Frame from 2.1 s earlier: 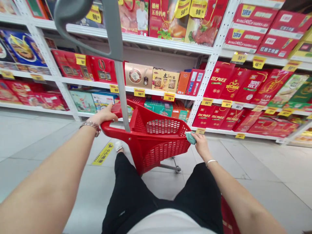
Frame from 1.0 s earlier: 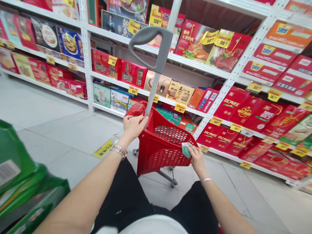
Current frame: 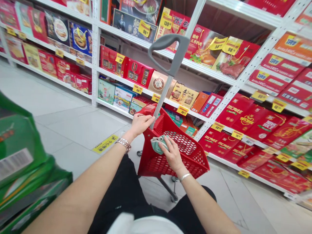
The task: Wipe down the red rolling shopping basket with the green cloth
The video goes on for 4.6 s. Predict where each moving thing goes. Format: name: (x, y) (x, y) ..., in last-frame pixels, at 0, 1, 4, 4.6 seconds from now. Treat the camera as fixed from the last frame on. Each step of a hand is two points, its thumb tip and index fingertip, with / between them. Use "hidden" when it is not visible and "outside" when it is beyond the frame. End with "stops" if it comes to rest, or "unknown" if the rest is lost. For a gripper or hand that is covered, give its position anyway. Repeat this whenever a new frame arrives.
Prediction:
red rolling shopping basket: (171, 147) (173, 149) (164, 134) (162, 138)
green cloth: (158, 145) (163, 136) (160, 156) (187, 162)
left hand: (154, 118)/(151, 126) (156, 125)/(148, 127) (156, 146)/(154, 145) (151, 146)/(149, 145)
right hand: (165, 149)/(158, 145) (172, 143)/(165, 132) (157, 165)/(152, 158) (188, 167)/(181, 160)

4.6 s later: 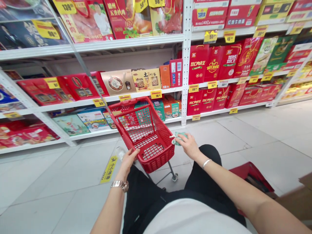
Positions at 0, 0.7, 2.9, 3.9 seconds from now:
red rolling shopping basket: (146, 135) (144, 136) (147, 137) (155, 136)
green cloth: (179, 138) (151, 159) (153, 161) (142, 166)
left hand: (140, 149)/(139, 148) (134, 153)/(135, 150) (130, 159)/(129, 154) (135, 159)/(128, 154)
right hand: (182, 142)/(174, 140) (155, 163)/(147, 163) (158, 164)/(149, 165) (147, 170)/(138, 171)

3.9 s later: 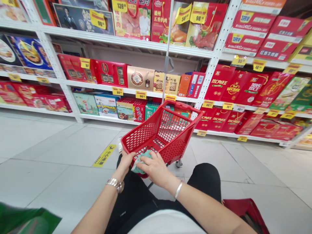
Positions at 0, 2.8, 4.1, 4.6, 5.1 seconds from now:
red rolling shopping basket: (160, 138) (160, 144) stops
green cloth: (142, 162) (171, 134) (190, 133) (177, 131) (144, 155)
left hand: (135, 153)/(130, 146) (131, 148)/(128, 141) (129, 150)/(127, 143) stops
right hand: (145, 167)/(137, 165) (179, 138)/(168, 133) (198, 135)/(187, 132) (185, 136)/(175, 130) (151, 160)/(140, 156)

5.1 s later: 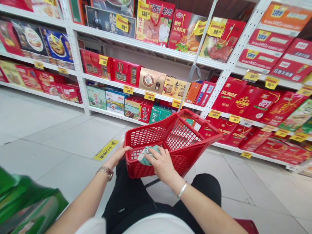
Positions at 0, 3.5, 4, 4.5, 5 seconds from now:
red rolling shopping basket: (166, 147) (165, 146) (160, 143) (160, 142) (163, 141)
green cloth: (148, 155) (180, 144) (210, 137) (169, 138) (152, 144)
left hand: (133, 148)/(133, 142) (132, 146)/(134, 135) (127, 143)/(131, 134) (129, 143)/(132, 135) (129, 144)/(132, 136)
right hand: (154, 161)/(144, 155) (185, 150)/(177, 146) (217, 142)/(207, 136) (175, 143)/(167, 138) (154, 148)/(150, 145)

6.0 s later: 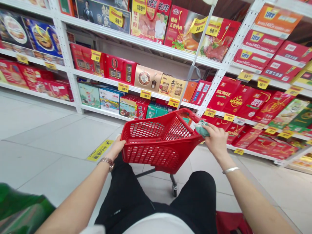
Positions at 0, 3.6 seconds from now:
red rolling shopping basket: (160, 142) (164, 137)
green cloth: (202, 129) (182, 153)
left hand: (126, 144)/(128, 136) (154, 129)/(151, 123)
right hand: (207, 135)/(201, 127) (189, 160)/(184, 156)

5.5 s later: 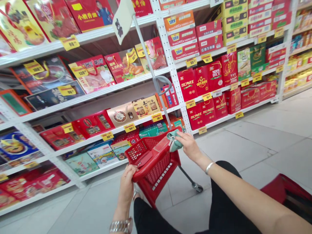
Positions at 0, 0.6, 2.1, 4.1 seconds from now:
red rolling shopping basket: (154, 161) (151, 160) (143, 152) (139, 162)
green cloth: (174, 140) (141, 163) (170, 129) (160, 141)
left hand: (134, 167)/(134, 175) (129, 162)/(127, 167) (119, 161)/(119, 166) (101, 168)/(101, 172)
right hand: (182, 140)/(173, 138) (145, 165)/(142, 163) (176, 131)/(169, 128) (162, 148)/(158, 138)

